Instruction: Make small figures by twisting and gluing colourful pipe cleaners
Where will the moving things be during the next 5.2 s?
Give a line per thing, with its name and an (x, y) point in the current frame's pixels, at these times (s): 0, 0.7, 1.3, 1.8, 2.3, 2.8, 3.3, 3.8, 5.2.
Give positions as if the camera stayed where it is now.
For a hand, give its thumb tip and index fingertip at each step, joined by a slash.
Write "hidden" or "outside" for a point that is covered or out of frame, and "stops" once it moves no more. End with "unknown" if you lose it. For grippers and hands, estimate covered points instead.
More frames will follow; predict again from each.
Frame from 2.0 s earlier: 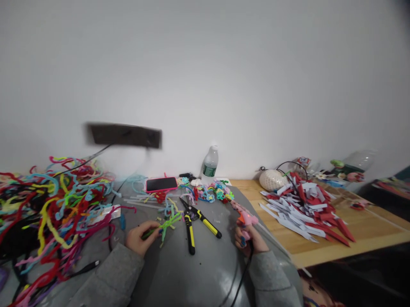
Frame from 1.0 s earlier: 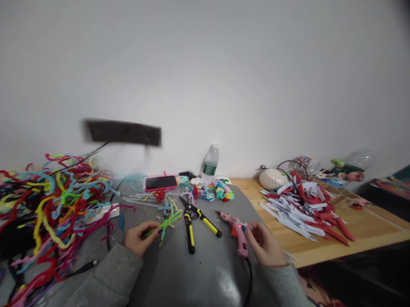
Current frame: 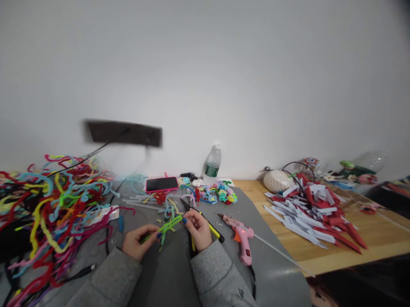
right hand: (184, 218)/(184, 219) (181, 221)/(180, 224) (163, 227)/(163, 226) (166, 227)/(166, 228) (166, 228)/(166, 228) (166, 229)/(165, 229) (165, 229)/(165, 228) (166, 229)/(166, 229) (165, 230)/(167, 232)

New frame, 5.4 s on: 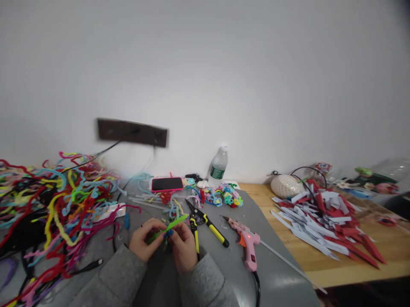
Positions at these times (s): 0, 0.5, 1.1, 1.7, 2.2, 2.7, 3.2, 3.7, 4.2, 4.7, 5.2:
right hand: (169, 230)/(171, 230) (170, 232)/(171, 228) (170, 235)/(172, 231) (171, 232)/(171, 229) (171, 233)/(171, 230) (171, 233)/(171, 229) (172, 233)/(172, 229) (172, 232)/(172, 230) (173, 231)/(172, 228) (175, 229)/(175, 228) (179, 226)/(178, 227)

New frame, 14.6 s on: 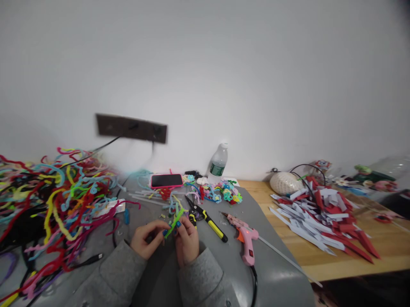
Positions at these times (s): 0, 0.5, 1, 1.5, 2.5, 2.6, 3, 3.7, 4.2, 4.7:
right hand: (177, 222)/(176, 224) (177, 223)/(176, 224) (177, 222)/(176, 224) (176, 222)/(176, 225) (176, 222)/(176, 224) (176, 223)/(176, 224) (176, 222)/(175, 223) (181, 220)/(180, 222) (184, 219)/(183, 220) (184, 219)/(183, 219)

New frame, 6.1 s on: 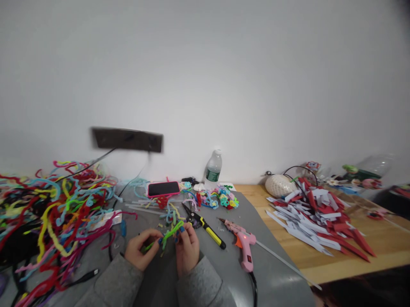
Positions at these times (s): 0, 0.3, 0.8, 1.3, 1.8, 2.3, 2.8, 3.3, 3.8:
green pipe cleaner figure: (169, 234) (169, 234) (169, 234) (169, 235) (167, 243) stops
left hand: (157, 240)/(161, 238) (157, 241)/(161, 238) (158, 241)/(161, 238) (158, 237)/(162, 239) (140, 230)/(142, 229) (168, 214)/(166, 217) (171, 224)/(171, 225) (172, 228)/(171, 229) (172, 229)/(170, 229)

